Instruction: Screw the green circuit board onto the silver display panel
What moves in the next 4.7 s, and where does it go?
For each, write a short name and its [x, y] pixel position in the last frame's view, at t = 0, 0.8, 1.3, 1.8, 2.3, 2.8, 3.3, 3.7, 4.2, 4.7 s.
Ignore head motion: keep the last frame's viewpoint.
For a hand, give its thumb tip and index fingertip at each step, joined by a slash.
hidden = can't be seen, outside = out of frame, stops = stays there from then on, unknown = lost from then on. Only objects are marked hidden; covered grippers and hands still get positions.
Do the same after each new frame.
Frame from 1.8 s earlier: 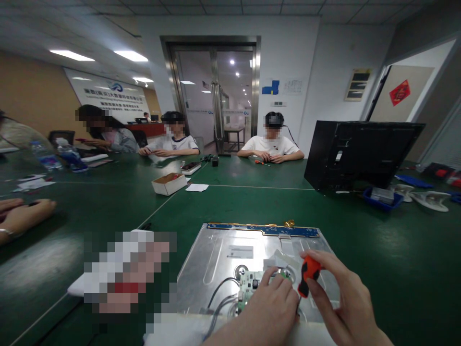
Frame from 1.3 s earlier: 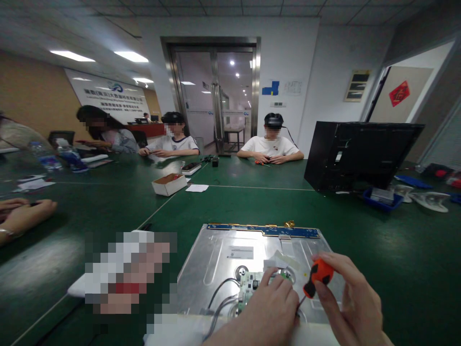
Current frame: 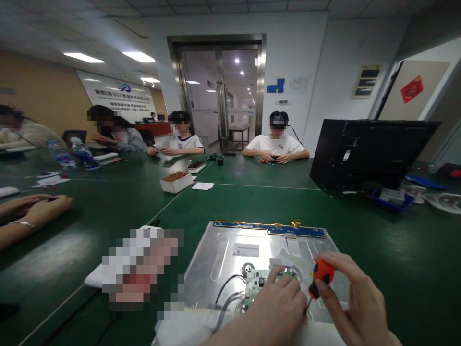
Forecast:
orange and black screwdriver: [320, 279] [321, 282] [319, 279] [321, 278] [325, 280] [322, 279] [329, 283] [331, 282] [335, 279] [349, 244]
left hand: [309, 316]/[300, 304] [305, 322]/[300, 304] [303, 318]/[299, 303] [305, 325]/[299, 303] [303, 318]/[301, 301] [302, 316]/[301, 301] [301, 319]/[300, 303] [302, 325]/[302, 302] [314, 340]/[304, 305] [291, 284]/[289, 258]
right hand: [321, 285]/[319, 261] [317, 285]/[320, 264] [318, 285]/[317, 263] [318, 283]/[319, 262] [320, 284]/[323, 262] [318, 278]/[317, 264] [321, 285]/[329, 266] [321, 283]/[330, 265] [327, 281]/[333, 260] [348, 250]/[340, 225]

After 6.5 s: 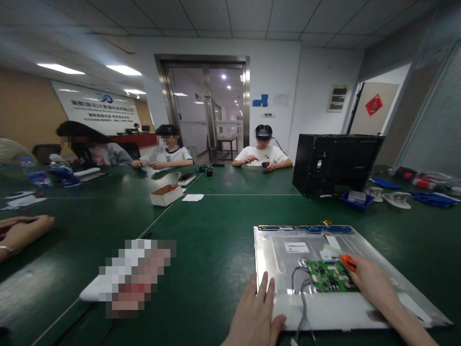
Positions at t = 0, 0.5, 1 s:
orange and black screwdriver: [349, 262] [364, 248] [359, 243]
silver display panel: [325, 267] [343, 264] [366, 260]
left hand: [287, 318]/[274, 282] [314, 316]/[292, 279] [349, 306]/[320, 270]
right hand: [348, 264]/[340, 261] [365, 250]/[361, 253] [350, 241]/[356, 250]

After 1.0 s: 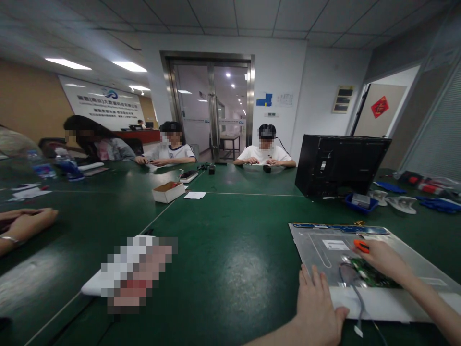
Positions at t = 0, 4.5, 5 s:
orange and black screwdriver: [362, 247] hidden [304, 307]
silver display panel: [369, 264] [285, 295] [259, 289]
left hand: [350, 311]/[322, 273] [231, 268]/[236, 256] [216, 275]/[219, 254]

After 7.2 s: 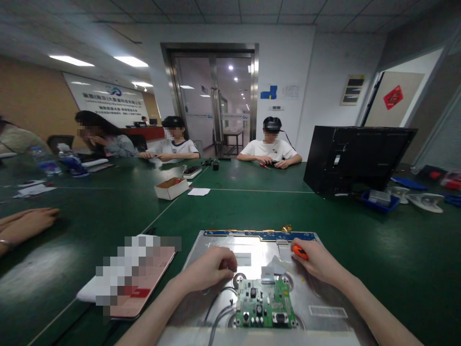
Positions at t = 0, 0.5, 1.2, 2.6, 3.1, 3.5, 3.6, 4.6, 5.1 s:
orange and black screwdriver: [300, 252] [299, 254] [298, 254] [264, 256] [266, 268] [277, 321] [276, 332] [276, 281] [281, 328]
green circuit board: [264, 304] [264, 304] [264, 304] [264, 304] [264, 304] [263, 305] [262, 304] [266, 272] [265, 303]
left hand: [231, 275]/[233, 274] [233, 265]/[231, 269] [226, 307]/[233, 304] [238, 262]/[243, 264] [233, 262]/[239, 253] [232, 260]/[235, 255] [232, 260]/[235, 255] [232, 257]/[234, 255] [235, 258]/[237, 257]
right hand: [295, 255]/[291, 256] [298, 255]/[292, 258] [295, 257]/[294, 259] [261, 263]/[260, 264] [264, 272]/[251, 264] [274, 327]/[260, 297] [271, 323]/[260, 303] [281, 281]/[275, 283] [277, 327]/[273, 317]

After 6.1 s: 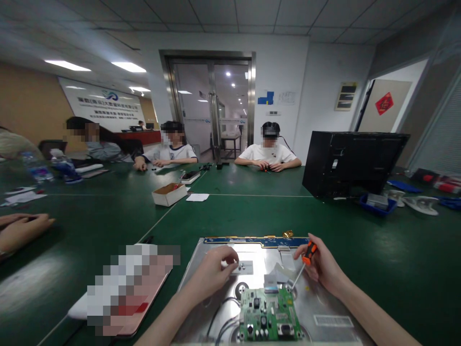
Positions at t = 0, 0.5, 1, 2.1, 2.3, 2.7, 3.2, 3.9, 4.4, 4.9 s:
orange and black screwdriver: [308, 257] [307, 260] [307, 260] [300, 235] [284, 230] [283, 240] [258, 240] [256, 250] [251, 254] [249, 254]
left hand: [235, 265]/[238, 267] [235, 267]/[239, 264] [233, 266]/[234, 271] [243, 295]/[245, 295] [242, 292]/[246, 293] [242, 291]/[244, 292] [243, 292]/[245, 292] [241, 295]/[245, 294] stops
right hand: [304, 234]/[297, 261] [306, 236]/[295, 259] [306, 237]/[295, 260] [294, 230]/[292, 233] [275, 231]/[277, 231] [272, 240]/[276, 235] [253, 246]/[267, 216] [255, 259]/[259, 231] [248, 264]/[251, 235] [249, 265]/[248, 237]

